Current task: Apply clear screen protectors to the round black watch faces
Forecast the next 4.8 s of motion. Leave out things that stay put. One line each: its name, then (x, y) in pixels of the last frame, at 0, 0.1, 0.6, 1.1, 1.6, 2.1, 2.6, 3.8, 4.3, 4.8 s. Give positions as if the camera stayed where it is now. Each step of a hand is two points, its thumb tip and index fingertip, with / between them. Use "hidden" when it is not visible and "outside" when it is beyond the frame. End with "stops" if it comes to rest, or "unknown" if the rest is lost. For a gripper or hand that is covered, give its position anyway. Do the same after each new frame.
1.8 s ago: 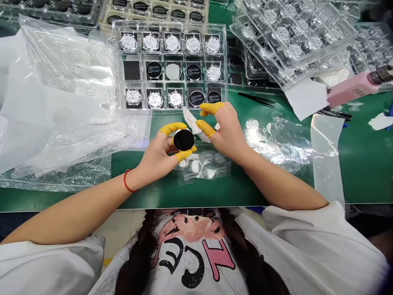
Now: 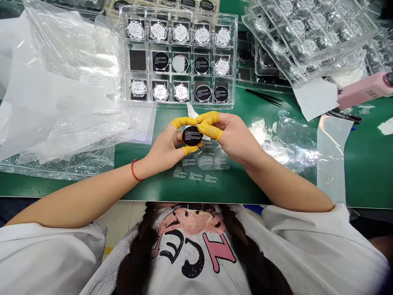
round black watch face: (192, 136) (192, 136) (192, 137) (192, 137) (192, 136) (192, 137) (194, 140) (194, 139) (195, 134) (146, 41)
white and yellow scraper card: (233, 119) (233, 119) (233, 119) (233, 119) (233, 119) (233, 119) (230, 123) (242, 109) hidden hidden
clear printed screen protector: (192, 136) (192, 136) (192, 137) (192, 137) (192, 136) (192, 137) (194, 140) (194, 139) (196, 133) (172, 104)
left hand: (202, 149)/(194, 125) (202, 149)/(195, 125) (201, 150)/(195, 126) (199, 149)/(195, 126) (201, 149)/(194, 126) (201, 149)/(193, 127) (203, 153)/(195, 131) (204, 153)/(197, 131) (201, 151)/(196, 124) (192, 148)/(198, 130)
right hand: (194, 126)/(202, 133) (194, 127)/(201, 133) (192, 129)/(199, 132) (194, 129)/(200, 133) (196, 128)/(199, 132) (199, 126)/(200, 127) (226, 129)/(232, 125) (238, 115)/(241, 106) (191, 122)/(192, 107) (140, 48)/(135, 47)

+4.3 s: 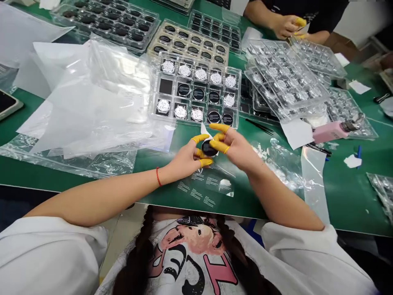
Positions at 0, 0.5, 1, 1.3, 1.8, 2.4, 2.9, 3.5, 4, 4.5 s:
round black watch face: (209, 147) (178, 75) (171, 81) (167, 85) stops
round black watch face: (163, 106) (163, 106) (163, 108) (210, 139) (206, 152) (207, 154) (207, 151) (204, 149) (203, 139) (202, 138)
small white wiping cloth: (205, 131) (205, 131) (205, 131) (205, 131) (205, 131) (205, 131) (216, 138) (196, 151) (213, 137) (213, 137)
clear printed screen protector: (209, 147) (192, 122) (176, 98) (167, 85) stops
left hand: (213, 163)/(209, 140) (204, 160)/(210, 145) (204, 158)/(210, 148) (215, 151)/(212, 142) (219, 166)/(210, 137) (217, 167)/(211, 146) (214, 162)/(209, 145) (209, 160)/(206, 143) (213, 150)/(203, 131) (212, 150)/(202, 131)
right hand: (210, 138)/(208, 126) (171, 78)/(167, 76) (167, 100)/(163, 105) (207, 136)/(204, 133) (214, 150)/(208, 148) (277, 140)/(275, 145) (212, 139)/(210, 139) (206, 154)/(200, 156) (225, 134)/(221, 131) (224, 140)/(225, 142)

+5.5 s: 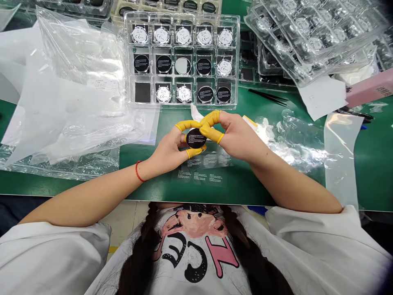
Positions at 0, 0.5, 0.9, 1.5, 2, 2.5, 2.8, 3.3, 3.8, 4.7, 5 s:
white and yellow scraper card: (251, 123) (251, 123) (251, 123) (247, 125) (198, 139) (206, 130) (198, 149) (200, 145) (200, 145) (199, 142) (203, 130)
right hand: (200, 131)/(201, 132) (200, 131)/(202, 132) (202, 128)/(202, 129) (240, 132)/(250, 127) (198, 142)/(199, 145) (206, 132)/(198, 132) (202, 143)/(194, 146) (208, 143)/(203, 143) (207, 147)/(201, 144) (206, 143)/(199, 143) (208, 134)/(203, 136)

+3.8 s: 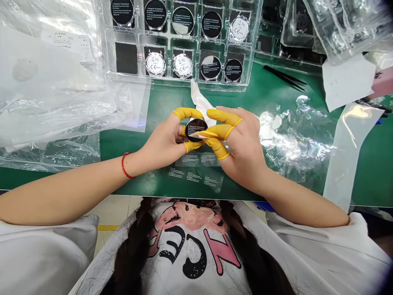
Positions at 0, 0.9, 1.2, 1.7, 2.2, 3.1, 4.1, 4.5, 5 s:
round black watch face: (196, 129) (196, 132) (197, 131) (198, 128) (160, 35) (125, 60) stops
round black watch face: (155, 63) (155, 63) (155, 63) (155, 63) (155, 63) (158, 61) (200, 137) (202, 139) (204, 141)
white and yellow scraper card: (200, 134) (199, 130) (204, 116) (225, 107) stops
clear printed screen protector: (196, 129) (196, 132) (197, 131) (198, 128) (160, 35) (125, 60) stops
left hand: (205, 146)/(199, 118) (203, 147)/(201, 121) (205, 146)/(198, 119) (207, 147)/(200, 118) (200, 139)/(199, 114) (196, 130)/(197, 114) (207, 154)/(203, 121) (209, 156)/(215, 124) (211, 162)/(210, 128)
right hand: (208, 138)/(201, 134) (207, 133)/(199, 132) (211, 121)/(203, 123) (223, 102)/(224, 94) (150, 32)/(157, 28) (145, 55)/(161, 63) (204, 136)/(207, 131) (204, 138)/(203, 127) (219, 135)/(216, 138)

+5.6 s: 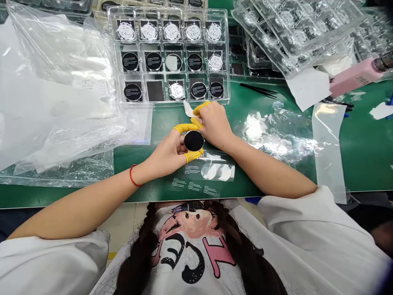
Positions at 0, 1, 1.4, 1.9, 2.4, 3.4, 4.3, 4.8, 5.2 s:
round black watch face: (193, 141) (189, 134) (178, 126) (185, 130) (193, 138) (192, 138) stops
white and yellow scraper card: (214, 120) (214, 120) (214, 120) (214, 120) hidden hidden (202, 121) (196, 125) (202, 129)
clear printed screen protector: hidden hidden hidden (202, 118) (193, 138) (193, 138) stops
left hand: (204, 154)/(197, 132) (204, 145)/(190, 123) (195, 138)/(178, 111) (198, 146)/(187, 118) (202, 152)/(196, 127) stops
right hand: (194, 119)/(194, 118) (192, 120)/(189, 122) (202, 120)/(200, 122) (208, 116)/(209, 118) (198, 131)/(200, 133) (196, 130)/(198, 134) (206, 126)/(205, 127) (200, 128)/(201, 128) (205, 129)/(197, 128)

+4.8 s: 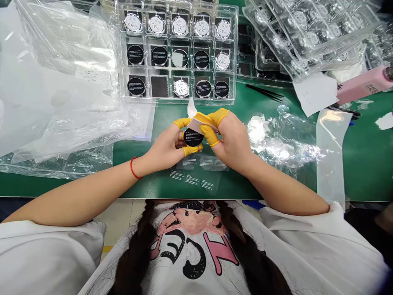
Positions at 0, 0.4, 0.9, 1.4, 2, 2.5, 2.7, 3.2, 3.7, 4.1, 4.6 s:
round black watch face: (193, 136) (193, 135) (189, 127) (188, 127) (187, 122) (192, 131) (191, 131) (192, 133) (194, 134) (191, 129) (161, 88)
white and yellow scraper card: (199, 124) (204, 128) (191, 141) (190, 141) (194, 136) (191, 134) (192, 139) (195, 124) (216, 106) (222, 119) (222, 119)
clear printed screen protector: (193, 136) (193, 135) (189, 127) (188, 127) (187, 122) (192, 131) (191, 131) (192, 133) (194, 134) (191, 129) (161, 88)
left hand: (201, 151)/(197, 126) (203, 151)/(197, 126) (198, 147)/(190, 119) (200, 144)/(190, 117) (196, 141)/(187, 113) (199, 142)/(191, 121) (199, 143)/(192, 121) (199, 146)/(193, 123) (204, 150)/(195, 125) (201, 143)/(193, 117) (190, 145)/(193, 122)
right hand: (202, 127)/(204, 127) (207, 129)/(199, 127) (205, 137)/(191, 138) (203, 135)/(194, 136) (207, 133)/(195, 136) (200, 137)/(194, 133) (199, 141)/(194, 142) (203, 129)/(198, 131) (219, 109)/(215, 103) (196, 119)/(190, 110) (172, 76)/(165, 75)

